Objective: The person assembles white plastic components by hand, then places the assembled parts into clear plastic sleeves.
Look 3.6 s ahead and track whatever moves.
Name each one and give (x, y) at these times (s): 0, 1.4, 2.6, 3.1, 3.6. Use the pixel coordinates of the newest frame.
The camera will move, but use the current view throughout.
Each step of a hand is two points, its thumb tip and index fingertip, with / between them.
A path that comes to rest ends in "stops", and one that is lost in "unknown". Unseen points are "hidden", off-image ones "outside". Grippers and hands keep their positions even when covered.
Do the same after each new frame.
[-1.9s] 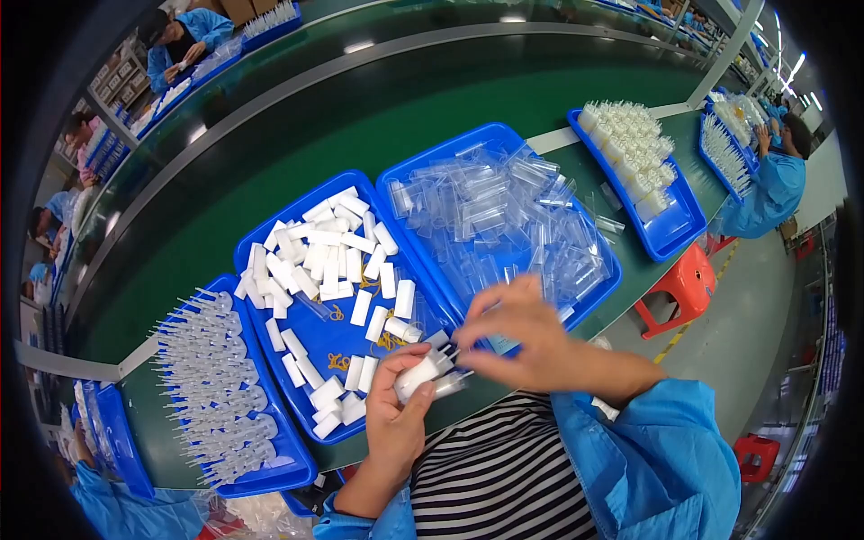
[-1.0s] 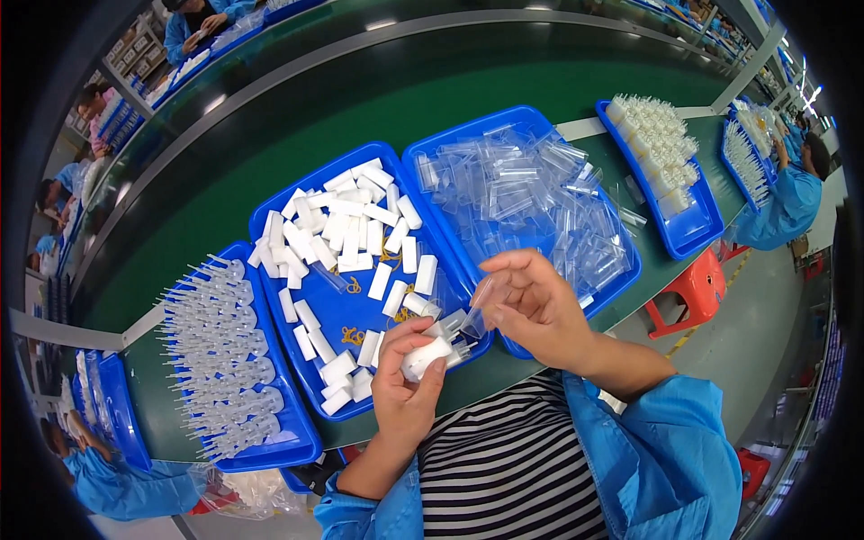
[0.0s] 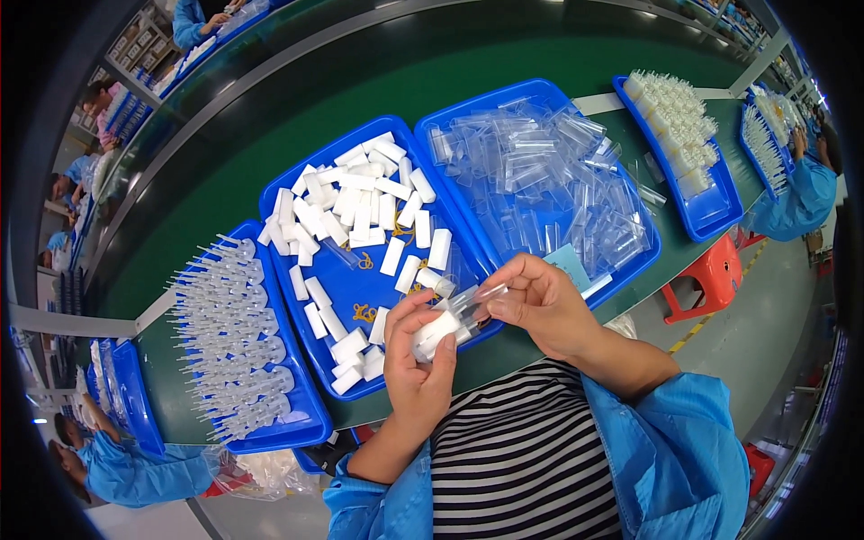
white cylindrical segmented assembly: hidden (444, 335) (461, 334) (471, 351) (447, 336)
clear plastic sleeve: (481, 298) (471, 319) hidden hidden hidden
right hand: (496, 305)/(490, 286) (491, 322)/(492, 299) (490, 363)/(486, 315) (494, 354)/(495, 334) (523, 195)/(512, 176)

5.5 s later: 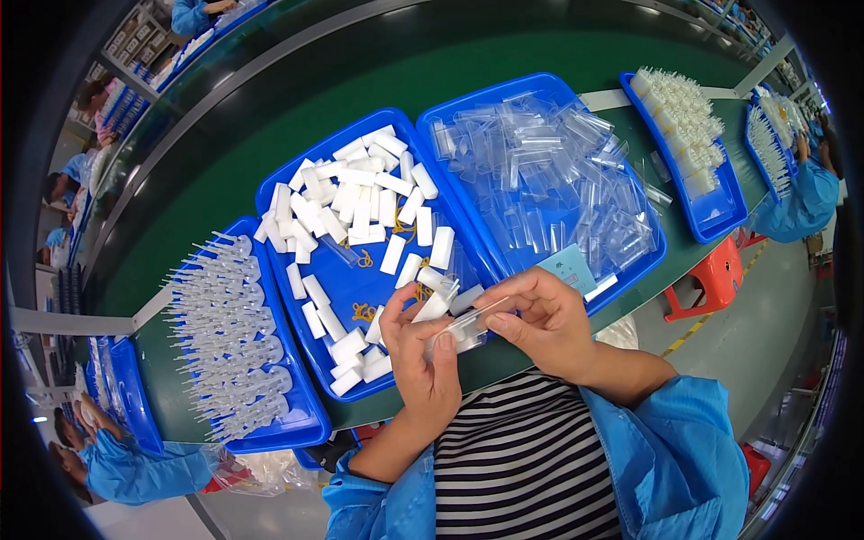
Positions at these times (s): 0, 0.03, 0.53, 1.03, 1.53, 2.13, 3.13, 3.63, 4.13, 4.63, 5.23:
left hand: (449, 333)/(450, 320) (449, 333)/(449, 320) (451, 336)/(451, 324) (450, 337)/(448, 322) (467, 397)/(412, 329) (474, 353)/(462, 322) (449, 348)/(443, 326) (460, 344)/(452, 323) (458, 342)/(450, 320) (457, 339)/(451, 321) (451, 330)/(449, 324)
right hand: (495, 321)/(492, 296) (495, 319)/(492, 294) (498, 313)/(493, 295) (499, 325)/(492, 291) (475, 370)/(478, 316) (486, 363)/(481, 331) (564, 201)/(567, 192) (512, 303)/(514, 274) (522, 289)/(523, 272) (503, 301)/(504, 289) (501, 313)/(502, 295)

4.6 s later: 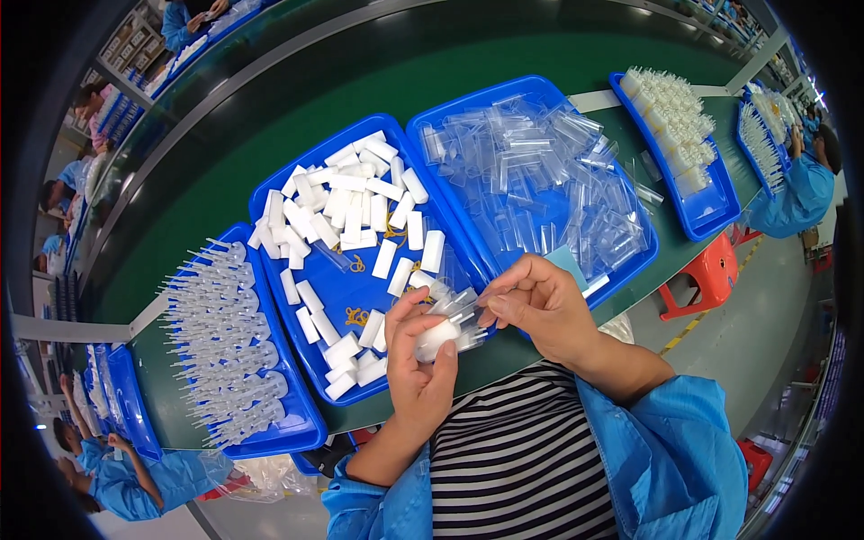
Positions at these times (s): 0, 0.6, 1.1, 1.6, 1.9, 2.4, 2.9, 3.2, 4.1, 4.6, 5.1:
white cylindrical segmented assembly: (441, 333) (442, 333) (441, 334) (442, 341) (447, 349) (447, 350) (504, 373) (472, 392) (350, 374) (389, 404) (415, 347)
clear plastic sleeve: (470, 310) (469, 314) (470, 317) (473, 336) hidden hidden hidden hidden hidden hidden hidden
yellow rubber band: hidden hidden hidden hidden hidden hidden hidden hidden hidden (437, 340) (471, 378)
left hand: (450, 342)/(443, 324) (443, 332)/(441, 327) (447, 336)/(442, 327) (455, 384)/(410, 322) (473, 412)/(400, 349) (460, 361)/(452, 327) (497, 415)/(505, 340) (506, 423)/(503, 367) (396, 372)/(365, 353) (434, 432)/(412, 352) (460, 364)/(379, 280)
right hand: (494, 303)/(495, 291) (492, 314)/(493, 297) (493, 318)/(494, 300) (488, 339)/(492, 322) (472, 368)/(476, 329) (473, 376)/(468, 338) (481, 401)/(464, 364) (467, 414)/(436, 381) (390, 307)/(379, 303) (442, 324)/(438, 329) (541, 411)/(510, 419)

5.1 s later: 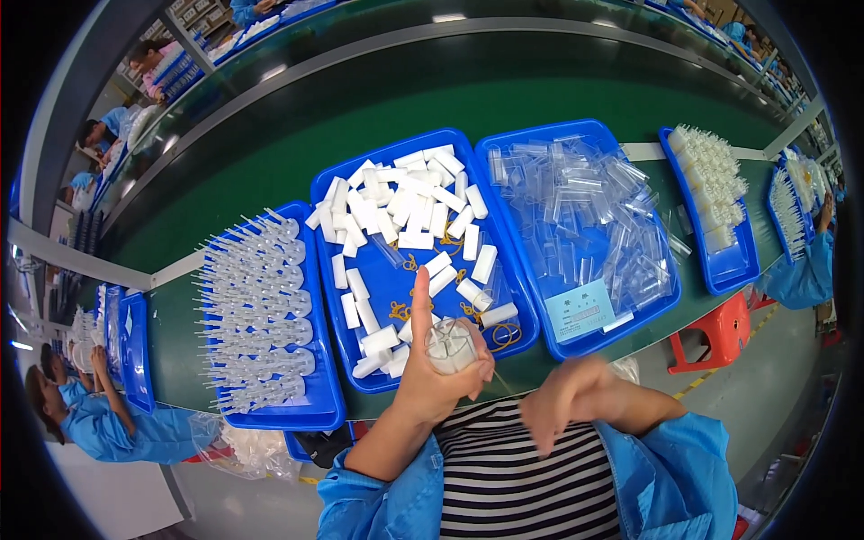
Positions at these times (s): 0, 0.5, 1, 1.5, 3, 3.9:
white cylindrical segmented assembly: (451, 347) (516, 349) (536, 347) (686, 273) hidden hidden
yellow rubber band: (502, 381) (528, 341) (547, 336) hidden hidden hidden
translucent pronged plastic base: (288, 387) (288, 387) hidden hidden (262, 414) (424, 391)
white plastic wedge piece: (483, 263) (483, 263) (483, 263) (483, 263) (483, 263) (457, 302)
left hand: (491, 368)/(426, 281) (525, 367)/(506, 289) (525, 371)/(521, 304) (491, 384)/(452, 325) (265, 419)/(249, 409) (427, 404)/(424, 388)
right hand: (563, 417)/(535, 421) (530, 351)/(526, 319) (565, 324)/(547, 318) (701, 283)/(708, 265) (503, 264)/(492, 250) (449, 301)/(432, 276)

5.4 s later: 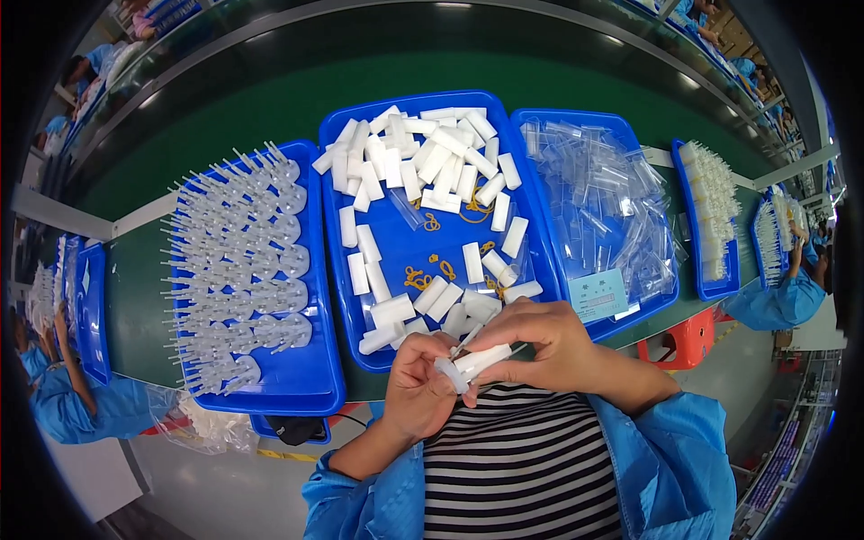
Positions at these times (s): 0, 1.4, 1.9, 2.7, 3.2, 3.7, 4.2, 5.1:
translucent pronged plastic base: (451, 375) (446, 392) (454, 389) (444, 416) (420, 401) (441, 390) (451, 391) (429, 423)
white plastic wedge piece: (482, 362) (464, 367) (473, 366) (473, 402) (447, 379) (458, 364) hidden hidden
white plastic wedge piece: (444, 301) (460, 312) (473, 324) (457, 400) (434, 375) (451, 363) hidden hidden
white plastic wedge piece: (431, 294) (431, 294) (431, 294) (431, 294) (422, 294) (447, 313) (474, 322) (429, 398)
left hand: (446, 385)/(443, 355) (445, 400)/(447, 387) (453, 397)/(458, 382) (446, 424)/(441, 404) (421, 411)/(413, 395) (437, 396)/(439, 381) (450, 396)/(456, 381) (432, 432)/(422, 414)
right hand: (483, 379)/(476, 351) (477, 311)/(458, 300) (494, 325)/(478, 310) (474, 397)/(468, 387) (434, 284)/(424, 283) (459, 304)/(449, 302) (478, 323)/(461, 311) (444, 373)/(426, 359)

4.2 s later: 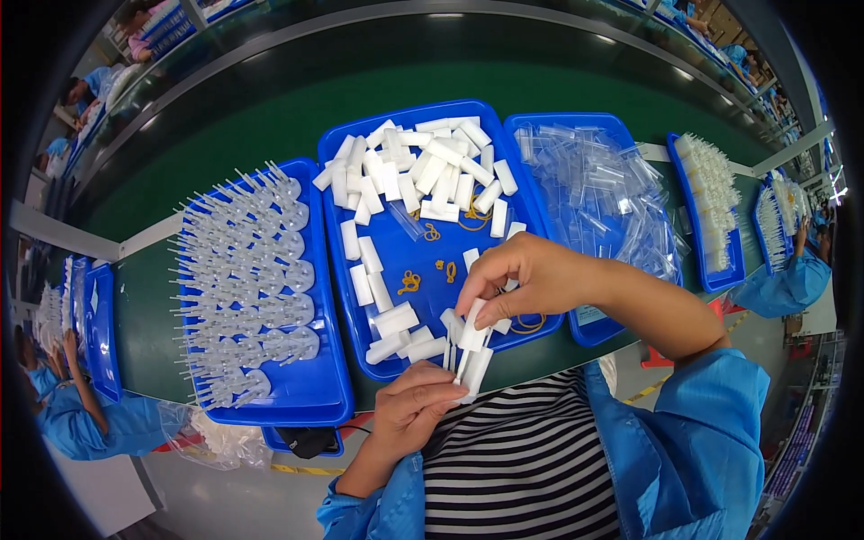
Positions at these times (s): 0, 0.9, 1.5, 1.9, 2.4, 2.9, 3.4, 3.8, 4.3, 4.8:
translucent pronged plastic base: (458, 396) (438, 429) (427, 409) (446, 402) (457, 401) (438, 414) (437, 411) (438, 423) (407, 434) (433, 411)
white plastic wedge piece: (475, 325) (438, 404) (435, 383) (458, 374) hidden hidden hidden hidden hidden hidden
white plastic wedge piece: hidden hidden (429, 303) (454, 313) (475, 347) (448, 389) (439, 389) (442, 405) (407, 405) (446, 384)
white plastic wedge piece: hidden hidden (386, 304) (386, 304) (386, 304) (386, 304) (386, 304) (386, 304) (382, 306) (434, 308)
left hand: (458, 401)/(462, 386) (440, 437)/(430, 420) (430, 418)/(425, 400) (447, 409)/(448, 392) (461, 410)/(465, 396) (448, 421)/(429, 396) (443, 416)/(425, 397) (443, 428)/(427, 407) (417, 441)/(397, 423) (441, 420)/(429, 406)
right hand: (481, 327)/(464, 317) (449, 378)/(431, 365) (445, 298)/(429, 291) (472, 311)/(459, 301) (496, 339)/(487, 331) (475, 385)/(472, 377) (466, 399)/(442, 379) (462, 422)/(429, 399) (409, 303)/(391, 296) (451, 299)/(436, 290)

